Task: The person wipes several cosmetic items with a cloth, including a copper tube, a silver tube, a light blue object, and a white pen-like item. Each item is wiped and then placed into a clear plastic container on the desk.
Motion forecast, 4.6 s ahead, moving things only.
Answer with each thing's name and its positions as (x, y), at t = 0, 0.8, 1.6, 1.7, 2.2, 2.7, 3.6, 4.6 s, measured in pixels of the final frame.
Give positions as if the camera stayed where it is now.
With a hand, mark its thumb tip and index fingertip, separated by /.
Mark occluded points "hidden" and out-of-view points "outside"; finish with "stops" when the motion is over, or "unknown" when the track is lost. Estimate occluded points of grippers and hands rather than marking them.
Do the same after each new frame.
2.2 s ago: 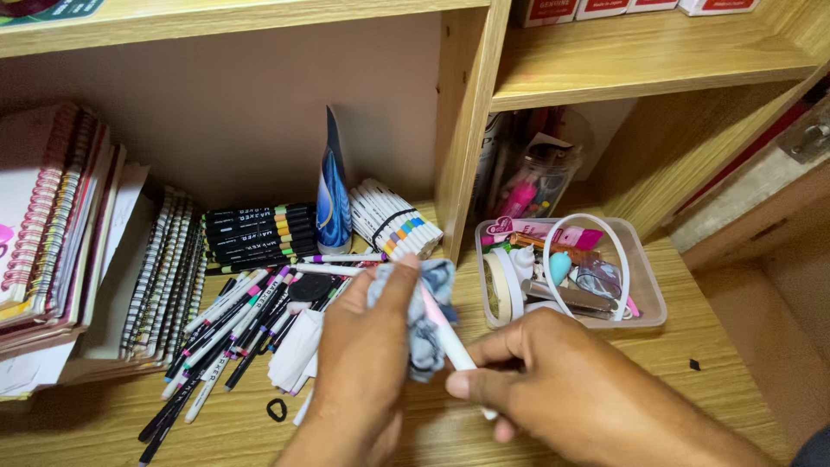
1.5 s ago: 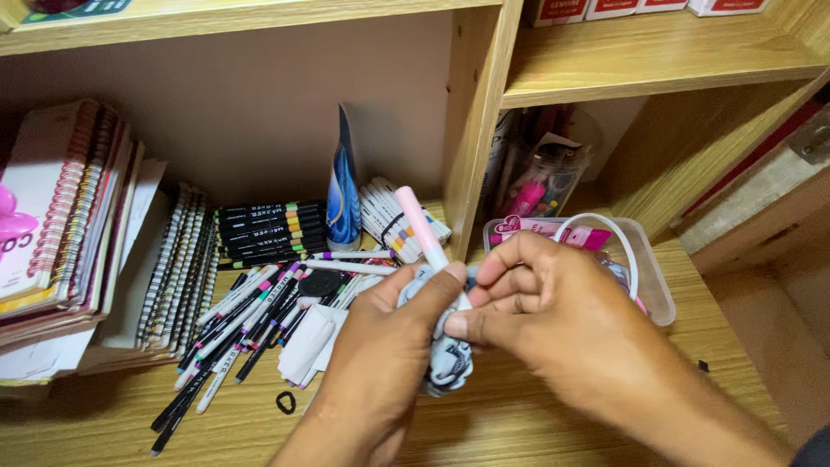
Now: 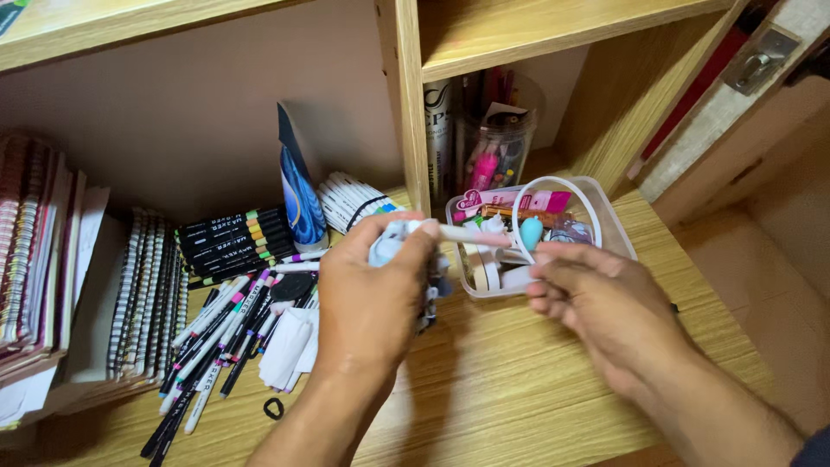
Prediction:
blue-gray patterned cloth: (412, 266) (487, 267) (308, 320) (264, 328) (312, 368) (326, 352) (327, 308) (356, 306)
white marker with pale pink cap: (462, 235) (530, 261) hidden hidden hidden hidden hidden hidden
white click pen: (300, 267) (300, 267) (300, 267) (300, 267) (300, 267) (320, 269) (303, 267) (336, 257)
left hand: (432, 229)/(433, 226) (515, 271)/(504, 260) (312, 288)/(311, 289) (277, 321)/(274, 309) (299, 319)/(309, 319) (303, 299)/(323, 304) (315, 259)/(327, 255) (356, 252)/(358, 252)
right hand: (544, 265)/(534, 259) (548, 311)/(567, 272) (440, 296)/(444, 257) (401, 327)/(412, 286) (366, 316)/(381, 270) (378, 272)/(378, 292) (382, 282)/(376, 296) (379, 305)/(381, 302)

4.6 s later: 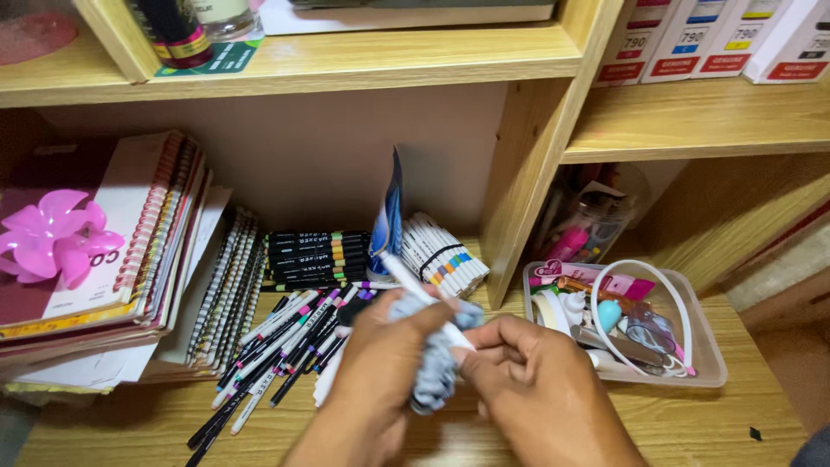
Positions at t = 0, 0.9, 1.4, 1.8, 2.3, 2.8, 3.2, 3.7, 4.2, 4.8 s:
blue-gray patterned cloth: (434, 350) (467, 344) (463, 332) (461, 333) (439, 332) (380, 317) (404, 318) (374, 297) (450, 351) (409, 273)
white click pen: (428, 301) (447, 275) (435, 269) (472, 260) (469, 258) (484, 245) (490, 245) (468, 266) (479, 268) (482, 317)
left hand: (444, 299)/(443, 298) (473, 289)/(483, 298) (466, 283)/(483, 293) (487, 299)/(494, 307) (469, 290)/(474, 304) (326, 248)/(386, 271) (415, 260)/(430, 267) (342, 246)/(375, 259) (454, 274)/(474, 292) (373, 236)/(408, 242)
right hand: (457, 355)/(455, 350) (482, 331)/(485, 357) (469, 342)/(470, 361) (458, 268)/(443, 295) (466, 255)/(448, 262) (502, 233)/(482, 240) (498, 233)/(487, 251) (486, 249)/(470, 258) (480, 257)/(468, 280) (453, 296)/(450, 307)

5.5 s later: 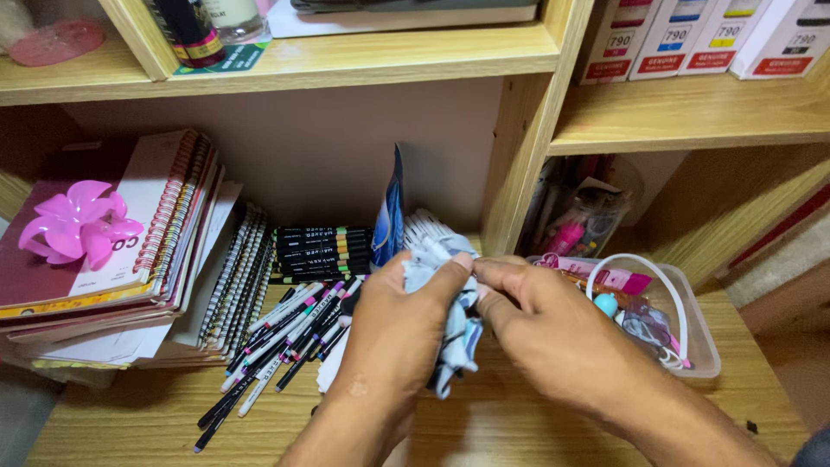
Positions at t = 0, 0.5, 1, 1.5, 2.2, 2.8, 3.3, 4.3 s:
blue-gray patterned cloth: (449, 309) (455, 326) (555, 356) (556, 354) (335, 345) (352, 409) (373, 380) (404, 339)
white click pen: (477, 288) (524, 293) (619, 338) (615, 336) (623, 342) stops
white marker with light blue cap: hidden hidden (375, 385) (375, 385) (375, 385) (375, 385) (395, 350) (448, 322)
left hand: (460, 258)/(468, 272) (456, 257)/(465, 266) (576, 309)/(570, 314) (553, 296)/(565, 314) (335, 308)/(305, 303) (366, 421)/(352, 404) (394, 391)/(372, 383) (390, 270)/(416, 292)
right hand: (467, 295)/(444, 278) (550, 312)/(545, 298) (664, 346)/(644, 328) (636, 355)/(627, 348) (471, 340)/(481, 296) (413, 402)/(428, 398) (418, 373)/(417, 387) (455, 360)/(450, 366)

